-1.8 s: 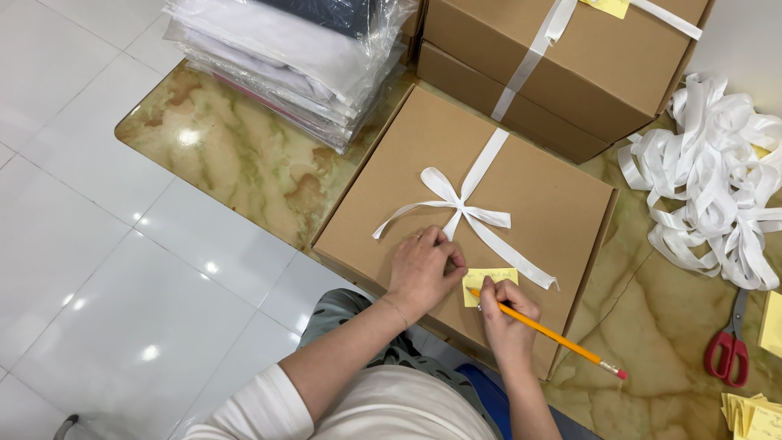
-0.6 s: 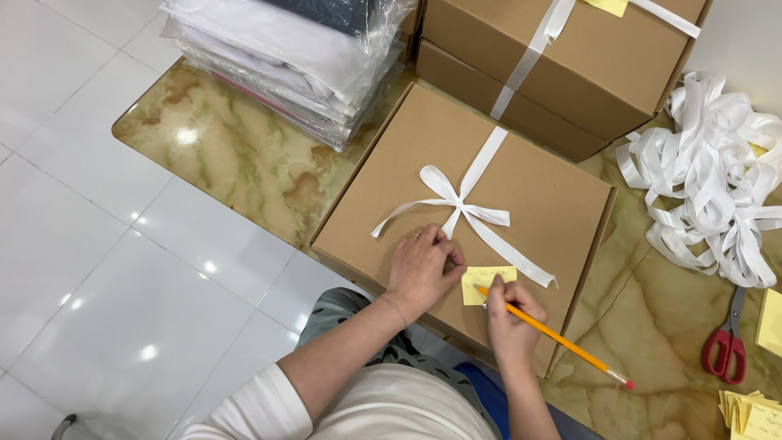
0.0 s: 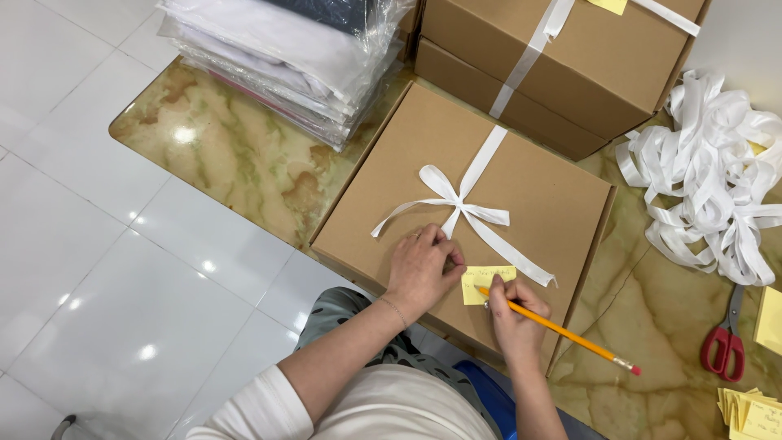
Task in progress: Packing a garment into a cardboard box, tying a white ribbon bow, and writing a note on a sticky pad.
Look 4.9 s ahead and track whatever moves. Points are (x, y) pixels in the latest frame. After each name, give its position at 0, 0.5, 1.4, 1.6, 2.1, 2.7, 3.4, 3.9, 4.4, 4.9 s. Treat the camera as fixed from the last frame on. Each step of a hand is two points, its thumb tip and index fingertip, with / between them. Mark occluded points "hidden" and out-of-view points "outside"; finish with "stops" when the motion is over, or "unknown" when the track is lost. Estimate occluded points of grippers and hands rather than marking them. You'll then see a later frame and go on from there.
orange pencil with red eraser: (557, 329) (558, 331) (559, 334) (559, 334) (562, 337) (562, 339) (566, 336) (583, 329) stops
right hand: (498, 280)/(512, 313) (502, 280)/(515, 313) (507, 282)/(517, 314) (508, 282)/(518, 314) (513, 284)/(523, 316) (515, 283)/(521, 315) (513, 278)/(518, 312) (525, 276)/(536, 311) stops

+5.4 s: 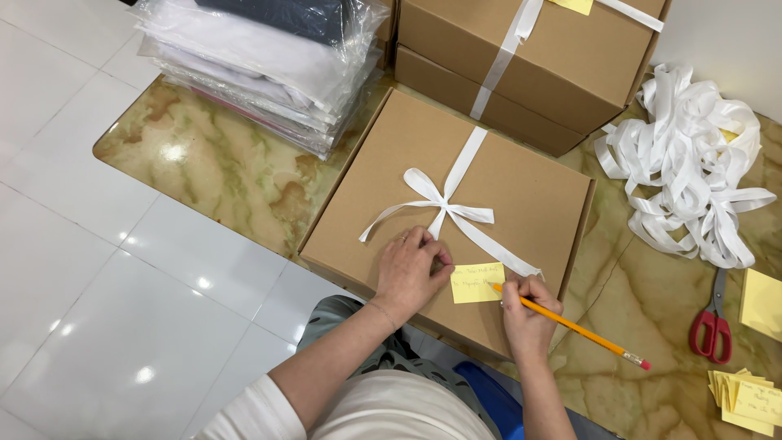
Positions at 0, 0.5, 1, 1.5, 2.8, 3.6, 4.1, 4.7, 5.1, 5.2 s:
orange pencil with red eraser: (568, 324) (569, 327) (573, 329) (572, 331) (597, 336) (545, 336) (552, 337) (549, 338) (552, 340) (546, 338)
right hand: (516, 283)/(527, 309) (517, 277)/(528, 309) (520, 276)/(528, 309) (522, 281)/(529, 311) (543, 272)/(544, 305) (487, 288)/(501, 318) (492, 287)/(503, 319) stops

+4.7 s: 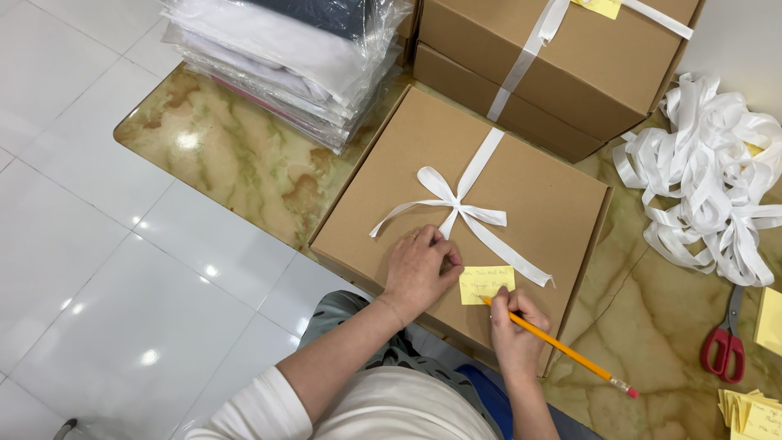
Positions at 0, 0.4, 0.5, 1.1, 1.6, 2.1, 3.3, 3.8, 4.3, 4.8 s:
orange pencil with red eraser: (557, 345) (560, 346) (553, 344) (569, 342) (569, 344) (569, 345) (569, 344) (575, 347) (627, 294) (600, 259)
yellow sticky note: (487, 285) (487, 285) (486, 285) (487, 285) (487, 285) (487, 284) (486, 284) (486, 283) (491, 286) (480, 270)
left hand: (460, 268)/(454, 265) (460, 269)/(454, 265) (461, 268)/(454, 265) (458, 266)/(454, 267) (458, 266)/(453, 266) (457, 265)/(454, 265) (457, 264)/(454, 265) (457, 264)/(453, 264) (473, 287)/(458, 263) (457, 275)/(458, 251)
right hand: (503, 291)/(513, 323) (504, 289)/(511, 323) (502, 288)/(510, 322) (511, 286)/(521, 323) (514, 289)/(525, 323) (516, 292)/(525, 324) (516, 288)/(528, 322) (525, 281)/(529, 311) (610, 303)/(617, 315) (599, 276)/(615, 271)

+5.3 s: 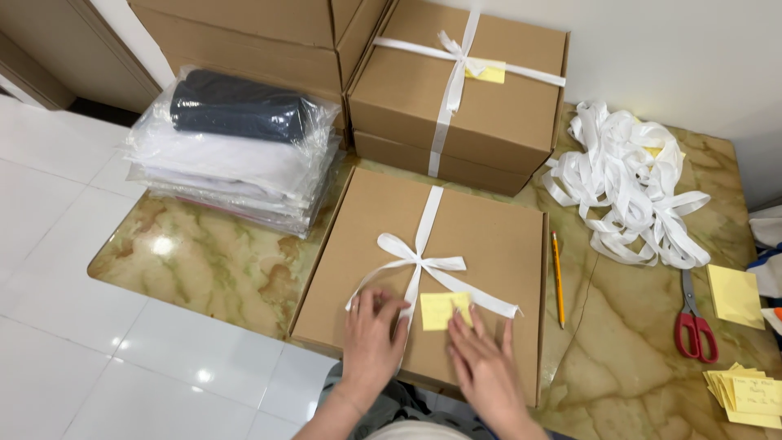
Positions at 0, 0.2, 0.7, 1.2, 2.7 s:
yellow sticky note: (446, 310) (440, 306) (423, 282) (419, 273) (474, 244)
cardboard box with white ribbon bow: (424, 280) (424, 280) (424, 280) (424, 280) (482, 261)
left hand: (405, 321)/(405, 307) (403, 327)/(394, 310) (404, 306)/(400, 309) (404, 296)/(405, 274) (322, 323)/(316, 282)
right hand: (447, 354)/(445, 324) (428, 355)/(441, 317) (403, 330)/(423, 289) (422, 326)/(434, 290) (680, 332)/(680, 304)

